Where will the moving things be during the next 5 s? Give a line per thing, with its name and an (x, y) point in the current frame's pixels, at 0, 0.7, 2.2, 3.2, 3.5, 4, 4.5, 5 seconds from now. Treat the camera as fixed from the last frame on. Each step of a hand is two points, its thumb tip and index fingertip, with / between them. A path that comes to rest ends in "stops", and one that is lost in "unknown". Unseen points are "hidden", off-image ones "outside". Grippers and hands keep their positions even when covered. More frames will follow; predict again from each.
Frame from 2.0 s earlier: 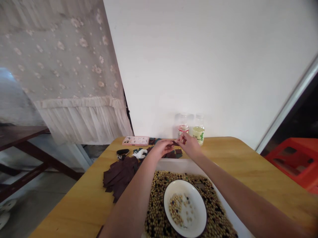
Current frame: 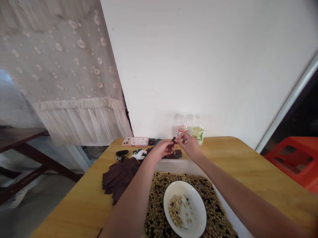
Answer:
right hand: (177, 140)/(179, 140) (176, 139)/(179, 138) (177, 140)/(180, 135) (178, 138)/(181, 136) (178, 139)/(181, 136) (180, 137)/(184, 133) stops

